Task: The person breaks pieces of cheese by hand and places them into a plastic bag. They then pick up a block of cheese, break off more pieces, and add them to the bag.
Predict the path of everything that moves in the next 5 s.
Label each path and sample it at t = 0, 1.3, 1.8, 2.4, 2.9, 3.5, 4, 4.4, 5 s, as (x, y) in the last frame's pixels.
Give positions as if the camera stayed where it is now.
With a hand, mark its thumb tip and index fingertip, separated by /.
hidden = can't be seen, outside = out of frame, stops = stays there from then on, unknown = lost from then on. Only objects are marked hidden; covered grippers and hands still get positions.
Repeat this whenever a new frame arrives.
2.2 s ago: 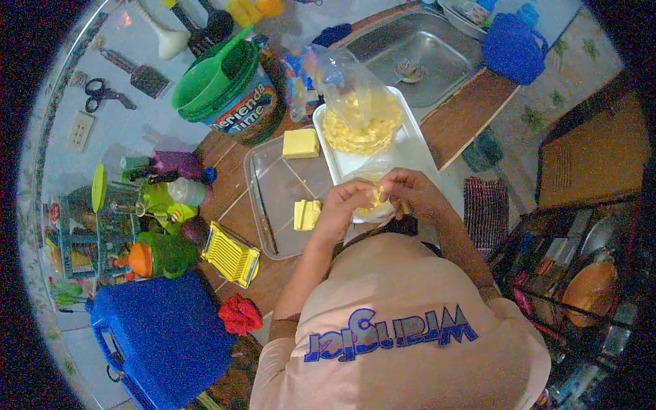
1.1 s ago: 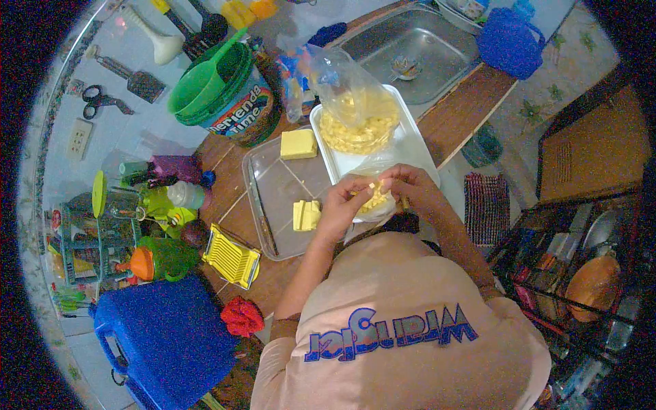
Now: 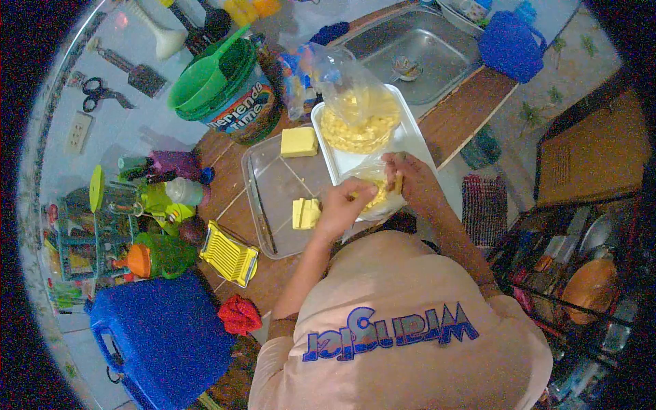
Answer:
yellow cheese strip: (396, 180) (387, 177) (378, 184) (394, 165) (388, 169) (380, 175) (381, 178) (382, 183) (383, 187)
small clear plastic bag of cheese bits: (377, 195) (377, 195) (377, 195) (387, 193) (396, 187) (383, 194) stops
left hand: (371, 191)/(371, 191) (366, 191)/(367, 182) (372, 189)/(371, 181) (377, 189)/(380, 183) (385, 181)/(380, 181) (375, 182)/(373, 174) (376, 183)/(374, 174) (379, 185)/(379, 178) (378, 189)/(381, 179)
right hand: (395, 160)/(384, 160) (388, 185)/(385, 176) (385, 188)/(383, 185) (399, 170)/(394, 158) (406, 166)/(401, 156) (386, 180)/(380, 182) (384, 183)/(382, 182) (387, 185)/(387, 187) (386, 186)/(388, 192)

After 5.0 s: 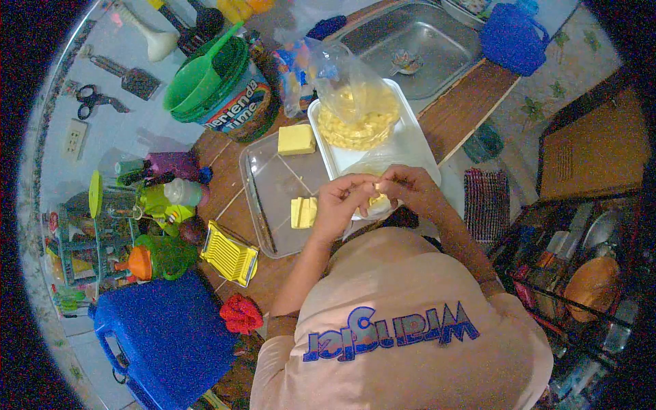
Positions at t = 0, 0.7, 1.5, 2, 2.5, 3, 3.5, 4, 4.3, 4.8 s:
left hand: (372, 189)/(375, 180) (369, 192)/(370, 185) (363, 192)/(373, 189) (364, 191)/(372, 189) (362, 190)/(373, 188) (350, 185)/(360, 184) (322, 182)/(334, 182) (325, 187)/(338, 188) (325, 189)/(339, 192) (329, 187)/(339, 193)
right hand: (381, 187)/(383, 192) (379, 199)/(380, 184) (378, 198)/(379, 188) (376, 198)/(377, 188) (376, 198)/(376, 188) (386, 177)/(381, 174) (383, 181)/(385, 171) (372, 186)/(369, 177) (367, 190)/(364, 181) (365, 192)/(360, 185)

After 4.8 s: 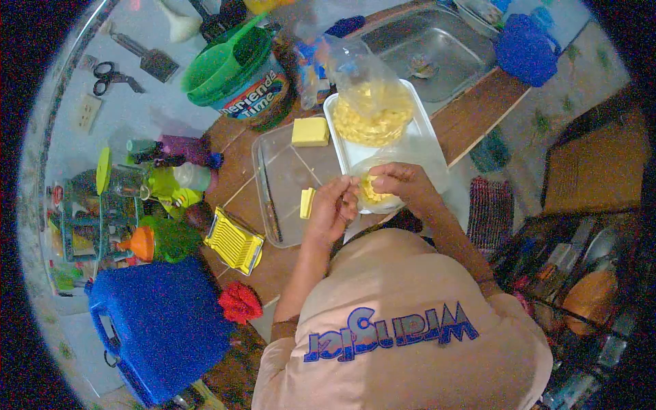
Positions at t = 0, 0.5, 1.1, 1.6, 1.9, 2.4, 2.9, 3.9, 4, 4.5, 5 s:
left hand: (343, 177)/(353, 185) (345, 180)/(352, 187) (368, 184)/(361, 166) (377, 176)/(373, 162) (368, 174)/(363, 161) (382, 181)/(372, 158) (371, 181)/(365, 159) (372, 178)/(366, 158) (371, 180)/(365, 161) (342, 183)/(334, 171) (283, 206)/(275, 197)
right hand: (379, 184)/(374, 177) (381, 184)/(377, 179) (381, 184)/(379, 178) (398, 176)/(397, 169) (406, 168)/(404, 160) (391, 178)/(391, 169) (393, 178)/(389, 171) (393, 176)/(392, 166) (393, 177)/(393, 165) (389, 175)/(389, 167) (325, 211)/(313, 194)

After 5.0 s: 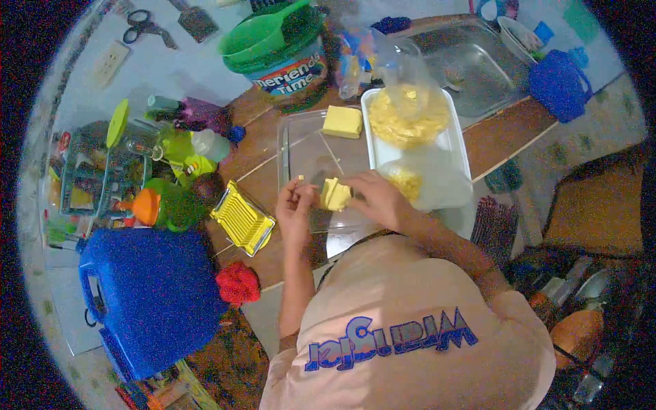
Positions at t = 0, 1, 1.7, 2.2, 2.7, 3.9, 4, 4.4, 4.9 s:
yellow cheese slice: (330, 192) (325, 187) (332, 188) (332, 187) (334, 190) (317, 193) (312, 193) (320, 192) (355, 181)
left hand: (310, 189)/(302, 179) (325, 198)/(308, 171) (333, 202)/(313, 170) (336, 205)/(315, 170) (338, 206)/(317, 170) (310, 191)/(294, 172) (305, 193)/(290, 175) (312, 192)/(294, 173) (348, 184)/(333, 158)
right hand: (353, 201)/(344, 183) (335, 199)/(327, 184) (344, 198)/(337, 166) (344, 208)/(334, 171) (348, 205)/(335, 175) (338, 189)/(336, 179) (334, 194)/(332, 184) (330, 184)/(324, 176) (366, 187)/(364, 180)

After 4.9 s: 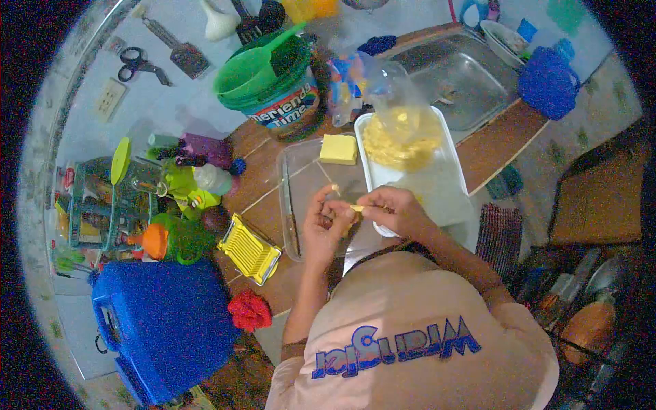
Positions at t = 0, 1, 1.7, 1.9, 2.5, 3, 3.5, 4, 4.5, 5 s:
yellow cheese slice: (356, 208) (404, 201) (415, 202) (416, 205) (414, 201) (412, 202) (408, 206) stops
left hand: (349, 212)/(333, 187) (396, 210)/(387, 183) (398, 206)/(384, 180) (402, 209)/(386, 179) (398, 206)/(401, 199) (401, 210)/(402, 202) (396, 205)/(402, 206) (398, 208)/(404, 206) stops
right hand: (366, 214)/(364, 206) (415, 198)/(411, 193) (410, 212)/(409, 197) (409, 212)/(412, 199) (414, 207)/(418, 198) (413, 207)/(417, 197) (412, 213)/(415, 204) (411, 214)/(413, 204) stops

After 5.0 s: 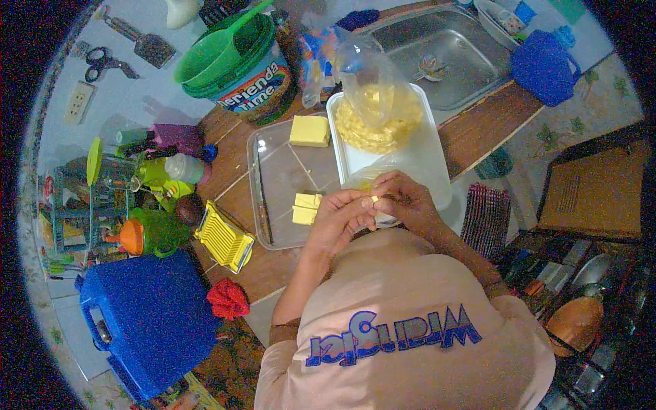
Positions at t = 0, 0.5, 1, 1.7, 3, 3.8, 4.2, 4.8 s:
yellow cheese slice: (376, 198) (376, 199) (384, 189) (372, 191) (375, 189) (377, 188) (380, 188) (395, 188)
left hand: (365, 201)/(374, 198) (366, 201)/(373, 199) (344, 188)/(352, 186) (362, 193)/(361, 189) (364, 196)/(360, 191) (366, 196)/(365, 188) (367, 196)/(368, 189) (372, 201)/(370, 195)
right hand: (379, 204)/(378, 197) (380, 207)/(379, 196) (384, 195)/(381, 186) (380, 195)/(381, 189) (381, 194)/(380, 187) (374, 196)/(376, 184) (378, 195)/(380, 184) (390, 189)/(387, 184)

